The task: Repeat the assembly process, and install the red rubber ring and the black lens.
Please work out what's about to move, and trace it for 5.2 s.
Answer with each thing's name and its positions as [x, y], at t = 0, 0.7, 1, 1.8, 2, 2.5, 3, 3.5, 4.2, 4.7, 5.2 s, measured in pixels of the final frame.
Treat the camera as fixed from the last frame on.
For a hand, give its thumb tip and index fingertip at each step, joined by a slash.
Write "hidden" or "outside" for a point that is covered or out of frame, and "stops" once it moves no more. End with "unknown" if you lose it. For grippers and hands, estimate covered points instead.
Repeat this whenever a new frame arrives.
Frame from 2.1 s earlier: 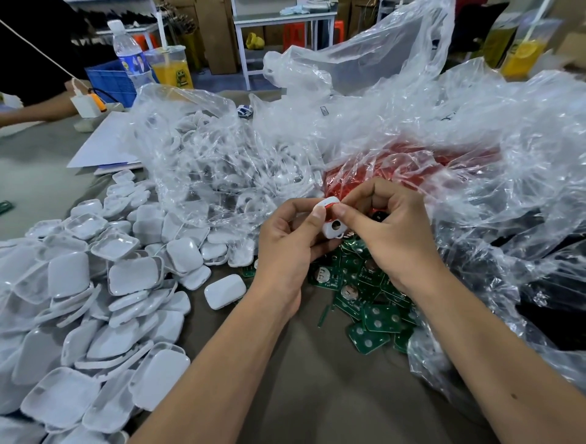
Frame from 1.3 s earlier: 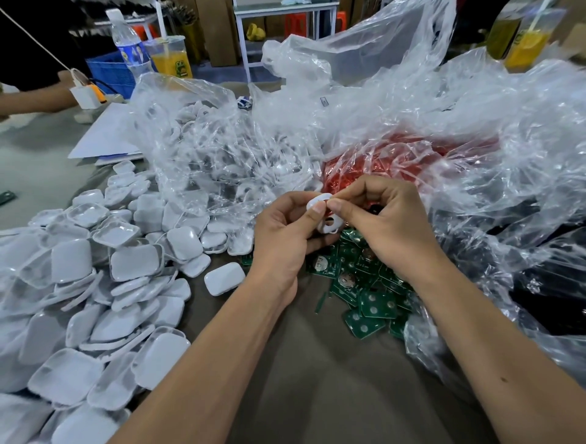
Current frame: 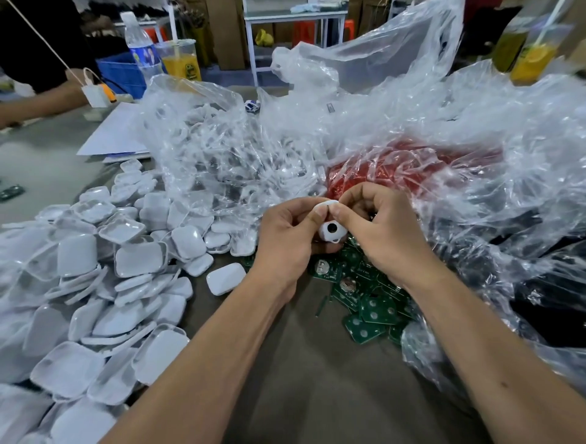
white plastic casing with two holes: [331, 222] [325, 220] [329, 222] [304, 212] [308, 208] [311, 209] [309, 207] [308, 203] [321, 213] [327, 218] [328, 216]
red rubber ring: [327, 211] [323, 209] [328, 212] [315, 204] [312, 202] [318, 207] [313, 201] [312, 199] [329, 212] [336, 216] [335, 214]
black oval lens: hidden hidden [364, 203] [346, 201] [345, 204] [343, 198] [342, 203] [336, 205] [331, 213] [337, 217] [336, 215]
left hand: [323, 209]/[336, 208] [326, 214]/[331, 206] [330, 217]/[336, 207] [308, 199]/[312, 200] [305, 193]/[321, 191] [322, 215]/[318, 194] [303, 195]/[316, 200] [314, 209]/[307, 186] [335, 226]/[330, 198] [334, 235]/[334, 203] [335, 230]/[334, 196]
right hand: [330, 205]/[336, 213] [352, 189]/[336, 201] [359, 214]/[340, 197] [340, 210]/[341, 194] [341, 212]/[341, 203] [345, 209]/[343, 192] [347, 211]/[337, 201] [343, 211]/[336, 201] [338, 211]/[337, 206] [330, 225]/[341, 204] [336, 213]/[343, 197]

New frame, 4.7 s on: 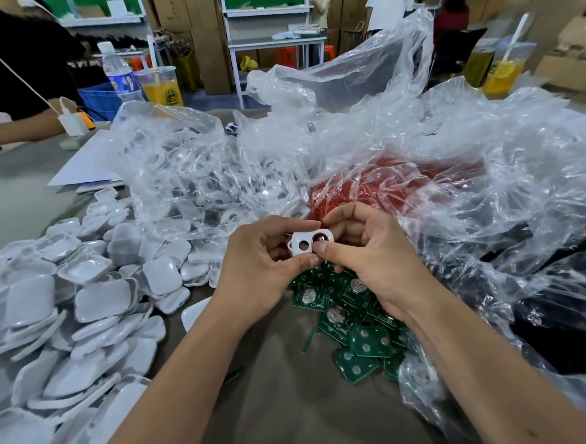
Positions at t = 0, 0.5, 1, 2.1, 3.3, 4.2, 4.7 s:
white plastic casing with two holes: [310, 243] [311, 240] [310, 228] [314, 209] [325, 181] [318, 193] [321, 210]
black oval lens: [320, 241] [319, 239] hidden hidden [329, 185] [322, 201] [324, 218]
left hand: [319, 260]/[317, 226] [319, 255]/[315, 219] [309, 225]/[314, 223] [320, 213]/[324, 204] [320, 180]/[327, 171] [325, 209]/[317, 182] [324, 225]/[326, 188]
right hand: [314, 250]/[324, 226] [319, 237]/[325, 219] [311, 239]/[313, 221] [322, 230]/[325, 200] [425, 132]/[423, 131] [440, 132]/[440, 130] [379, 111]/[383, 102]

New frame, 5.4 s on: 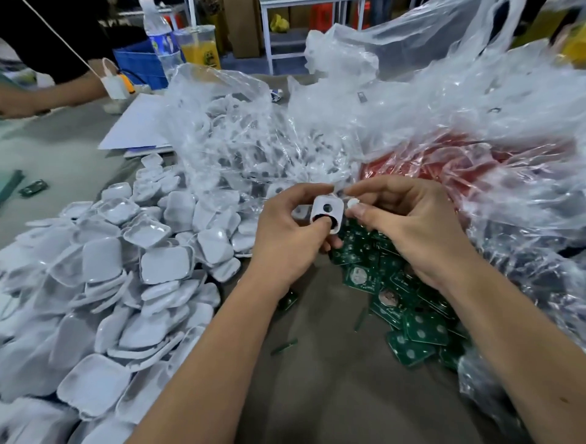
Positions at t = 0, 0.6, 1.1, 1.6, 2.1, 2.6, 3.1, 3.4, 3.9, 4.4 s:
white plastic casing with two holes: [327, 213] [342, 219] [343, 221] [346, 225] [345, 226] [346, 225] [353, 226] [351, 226] [372, 211] [376, 213]
black oval lens: [325, 222] [341, 226] [340, 228] [342, 231] [342, 231] [342, 231] [348, 233] [347, 233] [368, 218] [374, 222]
small white button: [353, 204] [354, 196] [354, 197] [348, 217] [348, 218] hidden hidden hidden hidden hidden
left hand: [323, 223]/[334, 192] [338, 227]/[349, 197] [339, 229]/[352, 200] [339, 234]/[354, 201] [340, 234]/[353, 200] [341, 234]/[355, 200] [347, 236]/[365, 198] [342, 234]/[363, 200] [355, 195]/[375, 208] [364, 209]/[381, 211]
right hand: [349, 208]/[348, 189] [353, 203]/[359, 195] [352, 204]/[353, 202] [350, 214]/[354, 213] [349, 216]/[352, 215] [345, 217]/[360, 215] [353, 218]/[362, 204] [349, 219]/[360, 200] [381, 206]/[379, 192] [379, 206]/[379, 190]

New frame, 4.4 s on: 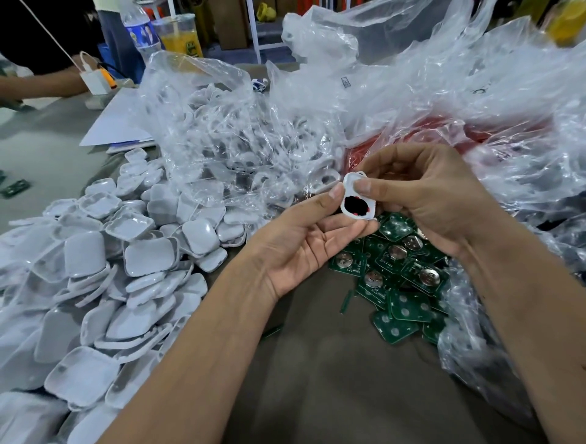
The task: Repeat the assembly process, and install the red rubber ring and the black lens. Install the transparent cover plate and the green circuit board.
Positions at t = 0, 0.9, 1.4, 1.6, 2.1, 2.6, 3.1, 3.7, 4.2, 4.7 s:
white plastic casing with two holes: [358, 196] [333, 182] [329, 182] [329, 182] [329, 179] [334, 182] [331, 182] [317, 167] [318, 170] [320, 175]
black oval lens: [356, 205] [335, 187] hidden hidden hidden [339, 188] [332, 187] [320, 173] [320, 176] [322, 182]
left hand: [346, 192]/[363, 193] [324, 180]/[340, 179] [324, 180]/[336, 175] [325, 181]/[332, 179] [324, 178]/[333, 174] [331, 181]/[340, 173] [321, 180]/[336, 174] [307, 165]/[321, 161] [305, 169]/[325, 163] [308, 174]/[325, 164]
right hand: [359, 188]/[360, 173] [358, 153]/[344, 179] [344, 167]/[335, 181] [342, 169]/[336, 175] [352, 167]/[339, 163] [367, 156]/[353, 158] [426, 165]/[435, 147] [401, 79]/[396, 77] [349, 84]/[358, 77] [393, 62]/[399, 44]

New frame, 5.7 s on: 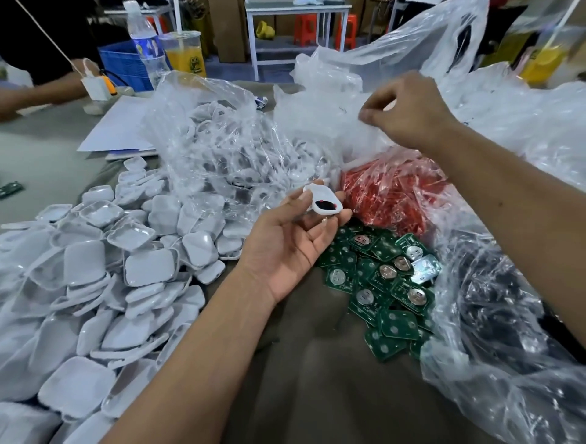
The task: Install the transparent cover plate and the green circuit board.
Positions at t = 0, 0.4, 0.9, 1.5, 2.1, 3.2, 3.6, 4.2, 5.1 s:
white plastic casing with two holes: [322, 200] [326, 202] [342, 242] [341, 225] [345, 229] [344, 254] stops
black oval lens: [325, 205] [333, 206] [347, 244] [350, 226] [354, 231] [351, 255] stops
transparent cover plate: hidden [377, 144] [363, 197] [372, 209] [381, 220] [389, 222] [354, 225] [343, 218] [345, 245]
left hand: [316, 198]/[325, 187] [323, 209]/[320, 187] [345, 262]/[338, 232] [346, 252]/[338, 214] [350, 253]/[341, 217] [348, 275]/[344, 239] [327, 222]/[332, 217] [328, 226]/[328, 214] [317, 242]/[332, 220]
right hand: [359, 116]/[359, 114] [389, 140]/[392, 138] [375, 199]/[375, 200] [354, 210]/[355, 231] [348, 226]/[361, 250] [398, 175]/[353, 220] [349, 222]/[355, 210] [364, 206]/[356, 207] [355, 236]/[357, 236]

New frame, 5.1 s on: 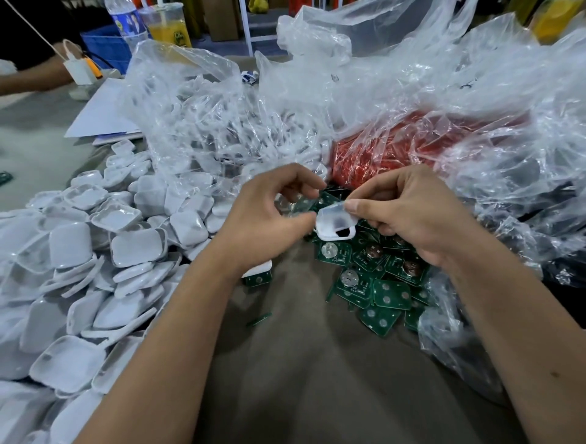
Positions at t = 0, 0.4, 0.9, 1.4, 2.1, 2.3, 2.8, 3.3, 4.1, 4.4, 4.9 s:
white plastic casing with two holes: [335, 231] [332, 230] [331, 227] [334, 217] [332, 179] [329, 179] [325, 179] [330, 177] [326, 188] stops
black oval lens: [343, 232] [341, 233] [339, 227] [340, 211] [341, 184] [338, 184] [337, 185] [336, 186] [337, 193] [338, 195] hidden
transparent cover plate: [336, 217] [332, 223] [331, 225] [334, 217] [333, 180] [330, 179] [325, 179] [331, 178] [326, 188] stops
left hand: [307, 215]/[321, 191] [339, 245]/[337, 206] [341, 246]/[333, 208] [343, 234]/[329, 195] [332, 193]/[341, 163] [327, 189]/[344, 163] [329, 184]/[335, 181] [327, 179]/[347, 174] [336, 210]/[339, 166] stops
right hand: [346, 207]/[349, 207] [337, 214]/[349, 214] [334, 215]/[343, 216] [334, 213]/[348, 206] [352, 167]/[359, 184] [355, 160]/[352, 159] [338, 180]/[334, 185] [351, 168]/[339, 182] [334, 192]/[335, 178] [342, 185]/[338, 179] [336, 197]/[336, 187]

